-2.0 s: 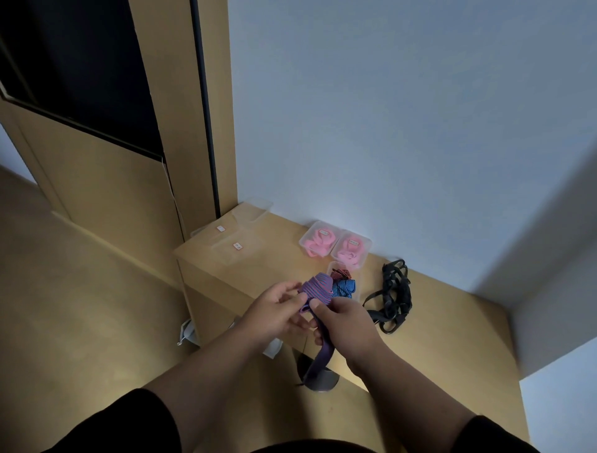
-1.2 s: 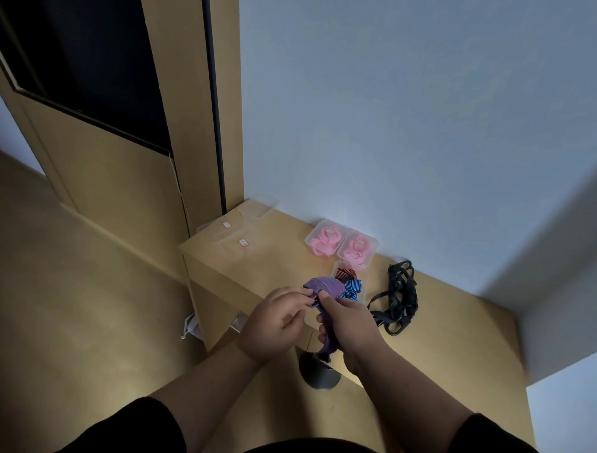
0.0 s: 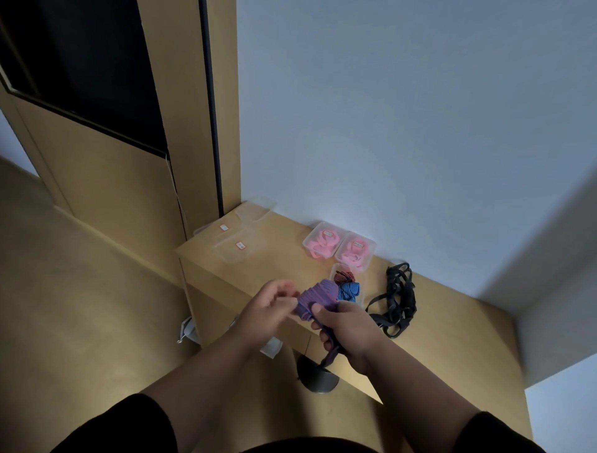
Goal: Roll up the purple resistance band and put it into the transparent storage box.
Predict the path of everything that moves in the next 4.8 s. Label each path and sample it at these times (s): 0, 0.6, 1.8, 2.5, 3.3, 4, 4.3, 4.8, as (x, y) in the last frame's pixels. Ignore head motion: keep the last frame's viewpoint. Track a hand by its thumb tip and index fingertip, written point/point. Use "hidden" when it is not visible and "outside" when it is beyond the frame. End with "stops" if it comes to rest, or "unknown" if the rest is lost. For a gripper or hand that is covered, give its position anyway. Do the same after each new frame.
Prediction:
purple striped resistance band: (318, 298) (297, 299) (293, 302) (291, 306) (297, 313) (292, 306) (291, 303) (309, 303)
left hand: (297, 301)/(298, 287) (303, 306)/(288, 296) (301, 297)/(302, 300) (302, 314)/(295, 307) (291, 324)/(287, 309) (296, 317)/(295, 299) (287, 315)/(291, 294) (315, 323)/(312, 296)
right hand: (312, 308)/(310, 318) (298, 329)/(316, 332) (307, 358)/(295, 313) (315, 323)/(312, 315) (310, 328)/(309, 323) (308, 329)/(310, 320) (298, 331)/(297, 322) (310, 318)/(322, 292)

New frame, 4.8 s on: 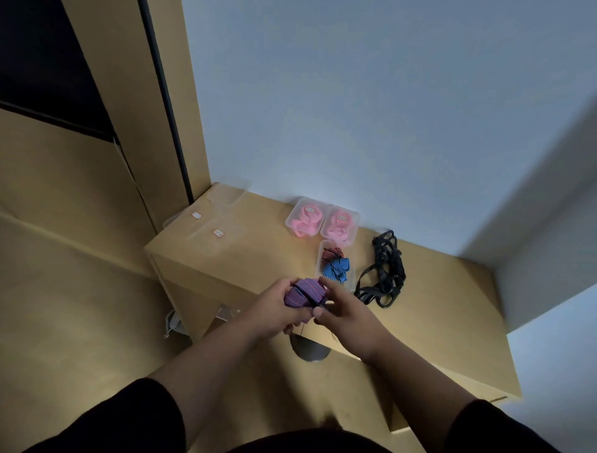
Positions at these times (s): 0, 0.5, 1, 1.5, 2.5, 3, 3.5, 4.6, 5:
purple striped resistance band: (305, 293) (336, 263) (342, 258) (339, 261) (329, 280) (334, 285) (335, 285) (342, 280) (344, 276)
left hand: (314, 314)/(306, 284) (331, 280)/(328, 253) (337, 267)/(333, 256) (336, 263)/(328, 265) (326, 281)/(320, 276) (329, 280)/(321, 282) (331, 279)/(324, 285) (338, 275)/(332, 279) (342, 278)/(335, 268)
right hand: (309, 310)/(317, 278) (340, 278)/(343, 253) (348, 266)/(346, 249) (347, 264)/(343, 244) (348, 305)/(337, 283) (347, 293)/(337, 277) (343, 281)/(335, 270) (348, 270)/(348, 272) (347, 270)/(348, 273)

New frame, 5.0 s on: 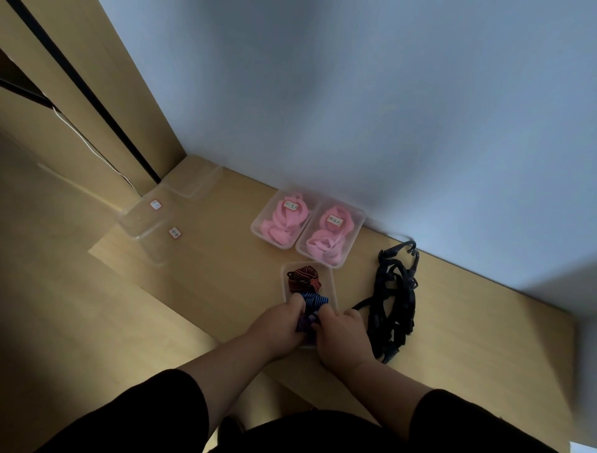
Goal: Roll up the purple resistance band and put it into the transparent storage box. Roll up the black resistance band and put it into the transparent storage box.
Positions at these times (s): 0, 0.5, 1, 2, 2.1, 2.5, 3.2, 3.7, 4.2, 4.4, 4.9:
transparent lid with label: (174, 233) (174, 233) (174, 233) (174, 233) (174, 233) (174, 233) (181, 234) (192, 238) (233, 233) (258, 247) (308, 292)
left hand: (307, 328)/(299, 313) (307, 331)/(302, 326) (306, 326)/(304, 317) (242, 300)/(237, 275) (222, 295)/(220, 274) (157, 278)/(164, 264) (137, 275)/(149, 266) (146, 250)/(149, 253) (198, 222)/(206, 214) (224, 222)/(234, 223) (298, 266)/(313, 244)
right hand: (315, 319)/(319, 321) (316, 317)/(317, 314) (320, 341)/(322, 333) (268, 300)/(271, 284) (252, 293)/(256, 275) (186, 253)/(193, 237) (187, 224)/(206, 215) (212, 234)/(213, 231) (246, 253)/(254, 248) (261, 276)/(284, 258) (295, 323)/(340, 314)

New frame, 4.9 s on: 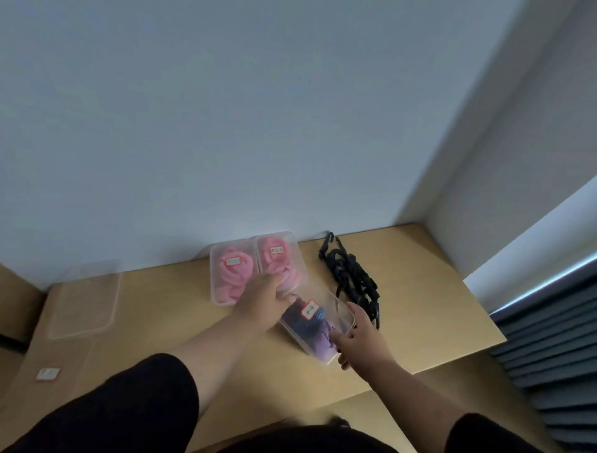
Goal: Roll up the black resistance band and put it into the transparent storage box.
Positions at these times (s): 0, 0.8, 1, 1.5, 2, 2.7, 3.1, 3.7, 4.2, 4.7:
transparent storage box with colored bands: (311, 328) (311, 328) (316, 328) (310, 336) stops
transparent lid with label: (311, 310) (315, 317) (317, 326) (310, 334) (312, 335) (310, 335) (310, 337) (308, 335) (309, 335) (311, 331)
left hand: (292, 297)/(287, 274) (312, 315)/(287, 283) (309, 325)/(285, 294) (302, 334)/(281, 293) (306, 335)/(292, 310) (298, 347)/(287, 315) (285, 362)/(292, 331) (290, 372)/(284, 338) (310, 356)/(298, 320) (310, 361)/(300, 316)
right hand: (328, 335)/(345, 304) (333, 336)/(343, 316) (343, 340)/(343, 313) (324, 336)/(330, 302) (310, 344)/(326, 325) (301, 360)/(315, 319) (320, 366)/(313, 333) (312, 369)/(309, 338) (311, 354)/(311, 318) (309, 356)/(307, 320)

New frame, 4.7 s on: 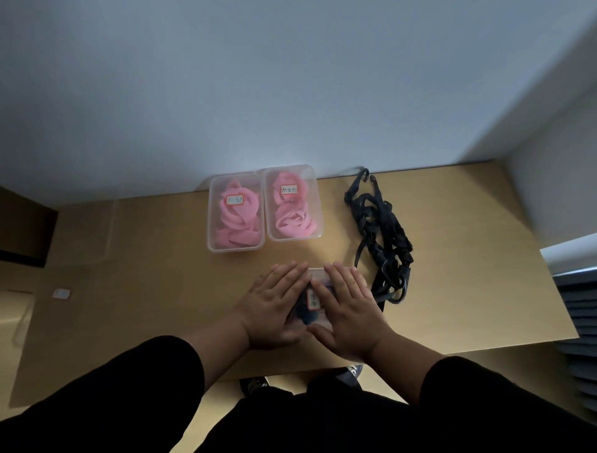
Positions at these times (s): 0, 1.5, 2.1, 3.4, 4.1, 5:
purple striped resistance band: hidden (176, 287) (169, 229) (185, 197) stops
transparent storage box with colored bands: (313, 300) (177, 312) (171, 248) (182, 218) stops
transparent lid with label: (313, 298) (169, 310) (166, 245) (180, 213) stops
empty transparent storage box: (82, 229) (82, 229) (82, 229) (82, 229) (74, 222) (227, 277)
left hand: (308, 328)/(306, 274) (142, 339)/(132, 354) (145, 268)/(139, 277) (1, 270)/(20, 282) (28, 254)/(38, 254) (173, 271)/(185, 275)
right hand: (308, 323)/(315, 279) (202, 305)/(203, 297) (187, 288)/(200, 275) (99, 267)/(107, 267) (99, 248)/(101, 251) (285, 267)/(280, 270)

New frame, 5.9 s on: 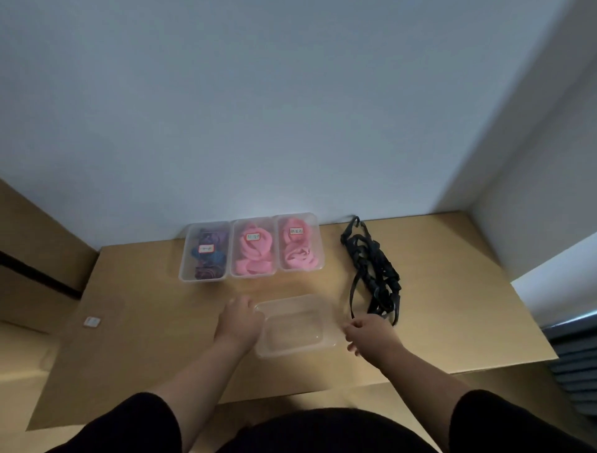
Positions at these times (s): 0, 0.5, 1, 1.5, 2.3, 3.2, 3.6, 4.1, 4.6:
empty transparent storage box: (296, 325) (316, 328) stops
black resistance band with hooks: (378, 273) (377, 274) (404, 269) (424, 251) (463, 236) (409, 251) (410, 253) (394, 274) (409, 251)
left hand: (256, 316)/(255, 313) (317, 299)/(319, 296) (415, 252)/(410, 233) (470, 189)/(468, 149) (455, 214)/(467, 211) (393, 199)/(392, 206) (386, 231)/(373, 233) (414, 291)/(413, 287) (382, 230)/(385, 225)
right hand: (347, 324)/(346, 340) (390, 301)/(393, 310) (417, 235)/(415, 240) (459, 209)/(436, 190) (498, 165)/(495, 210) (419, 223)/(418, 246) (401, 248)/(425, 255) (416, 273)/(410, 264) (413, 231)/(426, 253)

